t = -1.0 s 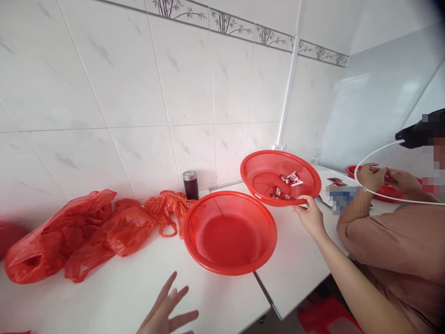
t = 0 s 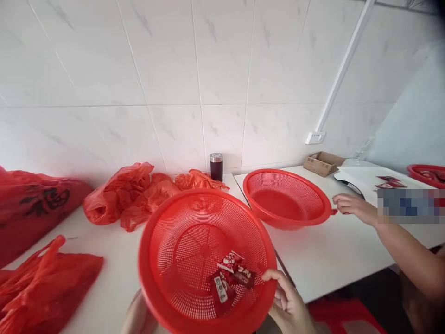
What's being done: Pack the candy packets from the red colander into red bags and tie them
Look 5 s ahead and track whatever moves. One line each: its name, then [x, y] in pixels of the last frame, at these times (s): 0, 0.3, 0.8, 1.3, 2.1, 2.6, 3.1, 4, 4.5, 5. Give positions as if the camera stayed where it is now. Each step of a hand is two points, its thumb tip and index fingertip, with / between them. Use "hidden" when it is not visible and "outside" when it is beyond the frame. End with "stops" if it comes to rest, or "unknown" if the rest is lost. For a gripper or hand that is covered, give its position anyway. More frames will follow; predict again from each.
red plastic colander: [207, 260] [215, 251] [213, 251] [215, 252] [204, 252] stops
red and gold candy packet: hidden [301, 244] [303, 247] [266, 218] [213, 222] [217, 225] [217, 229] [208, 223] [204, 250] [213, 225]
right hand: [263, 292]/[263, 282] [273, 282]/[271, 257] [298, 246]/[295, 243] [275, 214]/[269, 206] [222, 207]/[227, 216] [224, 207]/[231, 219] [223, 205]/[231, 223] [222, 212]/[216, 220] [200, 229]/[206, 243] [214, 211]/[223, 227]

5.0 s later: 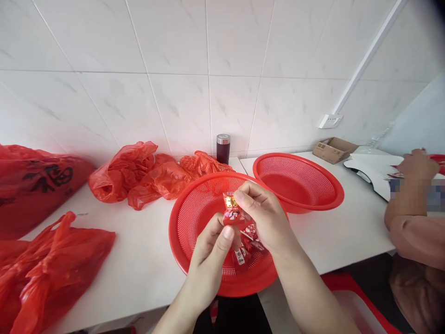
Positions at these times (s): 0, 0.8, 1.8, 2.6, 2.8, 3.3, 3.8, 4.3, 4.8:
red plastic colander: [224, 233] [224, 233] [224, 233] [224, 233] [224, 233] [236, 231] [272, 229] [295, 226] [291, 215]
red plastic colander: [298, 182] [298, 182] [298, 182] [298, 182] [298, 182] [303, 166] stops
red and gold candy packet: [232, 208] [231, 220] [226, 224] [182, 216] [188, 221] [207, 224] [244, 209] stops
small red plastic bag: [193, 164] [193, 164] [193, 164] [193, 164] [193, 164] [193, 164] [193, 164] [193, 164] [197, 194]
translucent red plastic bag: [160, 182] [160, 182] [160, 182] [160, 182] [160, 182] [160, 182] [160, 182] [160, 182] [161, 191]
left hand: [229, 224]/[234, 241] [225, 229]/[231, 249] [233, 231]/[231, 228] [187, 220]/[189, 222] [191, 225]/[190, 222] [208, 227]/[209, 221] [195, 216]/[196, 208] [209, 201]/[211, 192] [196, 230]/[195, 233]
right hand: [235, 193]/[243, 210] [233, 208]/[241, 224] [234, 213]/[234, 228] [303, 189]/[302, 187] [305, 207]/[307, 203] [285, 209]/[282, 204] [323, 221]/[326, 216] [351, 238]/[361, 240] [308, 257]/[305, 265]

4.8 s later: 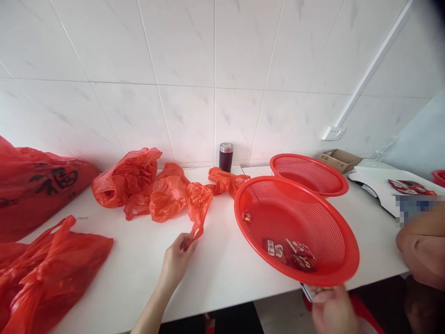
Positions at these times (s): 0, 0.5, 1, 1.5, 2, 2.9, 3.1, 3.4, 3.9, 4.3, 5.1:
bunch of red candy packets with white label: [282, 250] [282, 250] [282, 250] [282, 250] [282, 250] [282, 250] [282, 250] [282, 250] [282, 250] [276, 253] [201, 282]
small red plastic bag: [200, 203] [190, 290] [232, 281] [193, 275] [182, 279] [186, 291] [176, 288] [187, 288] [214, 306] [228, 326] [200, 302]
translucent red plastic bag: [163, 198] [141, 223] stops
left hand: [196, 240]/[195, 243] outside [175, 246]/[170, 231] [172, 263]/[172, 269] [159, 273]/[158, 265] [167, 258]/[169, 256] [139, 264]/[132, 259] [163, 279]/[158, 251] [164, 302]/[166, 269] [172, 270]/[179, 269] [160, 267]/[167, 259]
right hand: [313, 276]/[310, 285] [202, 289]/[200, 265] [236, 290]/[230, 283] [233, 277]/[227, 274] [227, 276]/[219, 273] [209, 289]/[200, 267] [218, 294]/[205, 255] [209, 332]/[194, 287] [282, 265]/[267, 229] [279, 253]/[270, 253] [215, 280]/[202, 264]

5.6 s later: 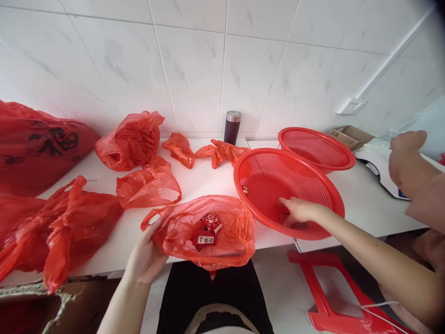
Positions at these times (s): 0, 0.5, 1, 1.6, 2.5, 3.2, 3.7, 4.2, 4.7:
red and gold candy packet: [245, 189] [246, 189] [258, 176] [197, 229] stops
dark red candy packet: [296, 221] [254, 195] [268, 188] [204, 224] stops
small red plastic bag: [205, 233] [203, 233] [203, 232] [200, 233] [200, 240] [207, 229] stops
left hand: [164, 222]/[170, 215] [165, 224]/[172, 216] [166, 226]/[172, 216] [162, 222]/[169, 211] [174, 225]/[170, 221] [181, 224]/[182, 222] [163, 223]/[165, 220] stops
right hand: [285, 221]/[279, 209] [247, 202]/[244, 186] [257, 184]/[255, 179] [217, 221]/[205, 219] [207, 228]/[197, 217] [216, 215]/[211, 203] [214, 214]/[210, 205] [204, 227]/[201, 213] [200, 239]/[197, 218]

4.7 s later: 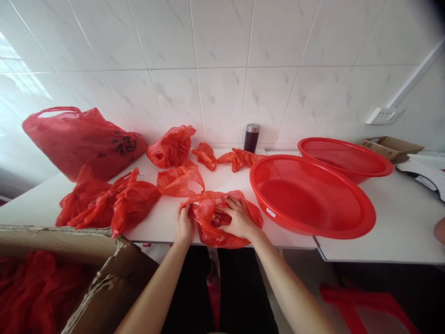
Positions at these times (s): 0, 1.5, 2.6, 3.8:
small red plastic bag: [222, 219] [227, 210] [220, 184] [239, 182]
left hand: [189, 204]/[191, 205] [184, 186]/[186, 192] [169, 156]/[168, 148] [228, 168]/[231, 185]
right hand: [218, 228]/[216, 208] [271, 229]/[266, 230] [263, 145]/[263, 143] [275, 134]/[263, 139]

